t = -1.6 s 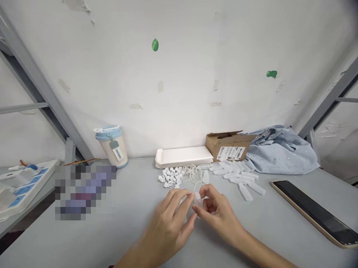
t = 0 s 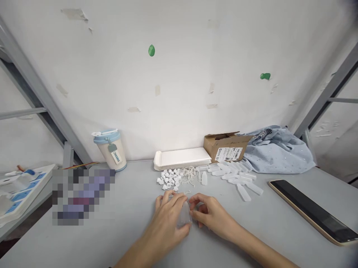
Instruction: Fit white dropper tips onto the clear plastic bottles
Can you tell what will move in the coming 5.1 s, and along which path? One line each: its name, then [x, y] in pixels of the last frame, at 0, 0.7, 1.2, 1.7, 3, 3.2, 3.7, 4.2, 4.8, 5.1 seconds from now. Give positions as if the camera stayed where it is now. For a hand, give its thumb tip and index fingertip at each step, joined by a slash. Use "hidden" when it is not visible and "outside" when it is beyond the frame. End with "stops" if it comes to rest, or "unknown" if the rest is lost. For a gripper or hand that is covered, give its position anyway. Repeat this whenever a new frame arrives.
left hand: [184, 220]/[191, 201] [169, 239]/[176, 199] [174, 240]/[180, 201] [181, 237]/[182, 203] [168, 239]/[175, 197] [167, 235]/[175, 197] [167, 237]/[176, 201] [172, 234]/[174, 204] [172, 231]/[174, 211] [172, 231]/[175, 212]
right hand: [193, 213]/[189, 208] [193, 232]/[185, 200] [191, 236]/[184, 199] [190, 234]/[183, 199] [186, 238]/[182, 200] [186, 238]/[182, 200] [185, 238]/[182, 200] [185, 238]/[183, 201] [185, 234]/[182, 200] [186, 231]/[182, 200]

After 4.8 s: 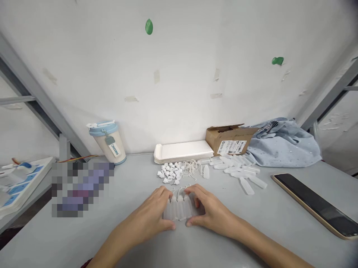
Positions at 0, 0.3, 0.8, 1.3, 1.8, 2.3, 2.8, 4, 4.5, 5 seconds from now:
clear plastic bottle: [206, 172] [206, 172] [206, 172] [206, 172] [208, 172] [210, 173] [199, 189] [190, 199] [189, 194] [190, 195]
thin white dropper tip: hidden hidden hidden hidden [200, 168] [196, 169] [171, 180] [192, 189] [184, 189] [185, 188]
left hand: [173, 225]/[175, 204] [173, 224]/[176, 206] [173, 223]/[177, 203] [176, 216]/[176, 190] [197, 167]/[201, 167] [192, 170]/[197, 175] [171, 183]/[177, 180] [185, 195]/[187, 182] [185, 190]/[187, 186] [186, 190]/[191, 187]
right hand: [186, 227]/[183, 194] [188, 224]/[183, 193] [189, 221]/[183, 194] [188, 220]/[186, 188] [208, 174]/[204, 168] [210, 174]/[206, 174] [201, 196]/[194, 191] [196, 217]/[187, 212] [197, 209]/[187, 202] [196, 204]/[185, 188]

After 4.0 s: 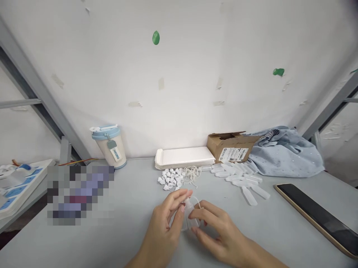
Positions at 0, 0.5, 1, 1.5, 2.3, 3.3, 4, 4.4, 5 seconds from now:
clear plastic bottle: [191, 209] [191, 204] [192, 204] [199, 204] [201, 200] [200, 214] [199, 215] stops
thin white dropper tip: [194, 198] [186, 198] [187, 198] [191, 189] [197, 190] hidden hidden [193, 197] [193, 197]
left hand: [186, 205]/[189, 191] [187, 199]/[189, 195] [188, 200]/[193, 196] [191, 204]/[193, 195] [198, 209]/[205, 195] [194, 224]/[197, 199] [196, 226]/[199, 199] [182, 188]/[186, 185] [188, 170]/[185, 164]
right hand: [197, 228]/[189, 223] [199, 220]/[188, 212] [198, 215]/[187, 197] [198, 211]/[192, 195] [197, 198]/[197, 195] [201, 206]/[197, 210] [200, 206]/[196, 208] [228, 184]/[223, 184] [251, 197]/[249, 191]

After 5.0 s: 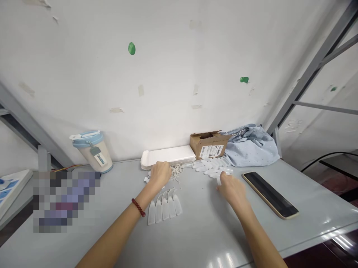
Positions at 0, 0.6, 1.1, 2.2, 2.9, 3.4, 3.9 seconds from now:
clear plastic bottle: [220, 182] [190, 181] [177, 191] stops
thin white dropper tip: [172, 170] [168, 177] [170, 191] [169, 194] [171, 197] [173, 195] [177, 180]
left hand: [172, 168]/[170, 163] [166, 177]/[167, 179] [171, 186]/[171, 187] [173, 188]/[174, 189] [174, 188]/[174, 194] [173, 190]/[173, 196] [173, 194]/[175, 187]
right hand: [223, 186]/[222, 181] [191, 185]/[190, 180] [181, 195]/[178, 190] [181, 197]/[177, 190] [180, 199]/[176, 188] [180, 202]/[174, 191] [180, 192]/[176, 187]

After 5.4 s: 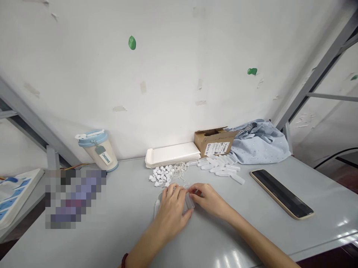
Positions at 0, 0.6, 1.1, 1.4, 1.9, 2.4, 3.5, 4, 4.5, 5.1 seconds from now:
clear plastic bottle: hidden hidden hidden hidden hidden hidden [211, 169] [214, 174] [189, 186] [186, 186]
left hand: [189, 209]/[191, 195] [188, 210]/[190, 196] [187, 214]/[188, 194] [186, 213]/[187, 195] [179, 189]/[181, 183] [187, 168]/[185, 162] [171, 189]/[174, 192] [172, 186]/[173, 190] [175, 190]/[176, 195] [173, 187]/[174, 192]
right hand: [192, 194]/[186, 196] [192, 195]/[186, 197] [192, 196]/[188, 198] [192, 196]/[188, 199] [201, 179]/[198, 185] [216, 167]/[210, 163] [210, 171]/[205, 165] [206, 171]/[207, 173] [188, 189]/[186, 184] [186, 190]/[185, 185]

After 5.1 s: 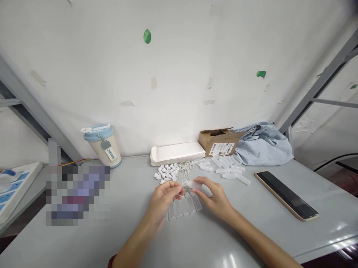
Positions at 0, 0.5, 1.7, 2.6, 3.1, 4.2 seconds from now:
clear plastic bottle: [195, 185] [196, 183] [192, 190] [192, 194] [193, 195] [200, 186]
left hand: [182, 185]/[183, 190] [182, 185]/[183, 191] [186, 187]/[185, 189] [188, 189]/[185, 191] [189, 190]/[187, 193] [189, 193]/[189, 197]
right hand: [195, 189]/[193, 183] [196, 187]/[195, 181] [195, 196]/[187, 185] [195, 200]/[187, 191] [196, 200]/[186, 193] [200, 182]/[194, 182]

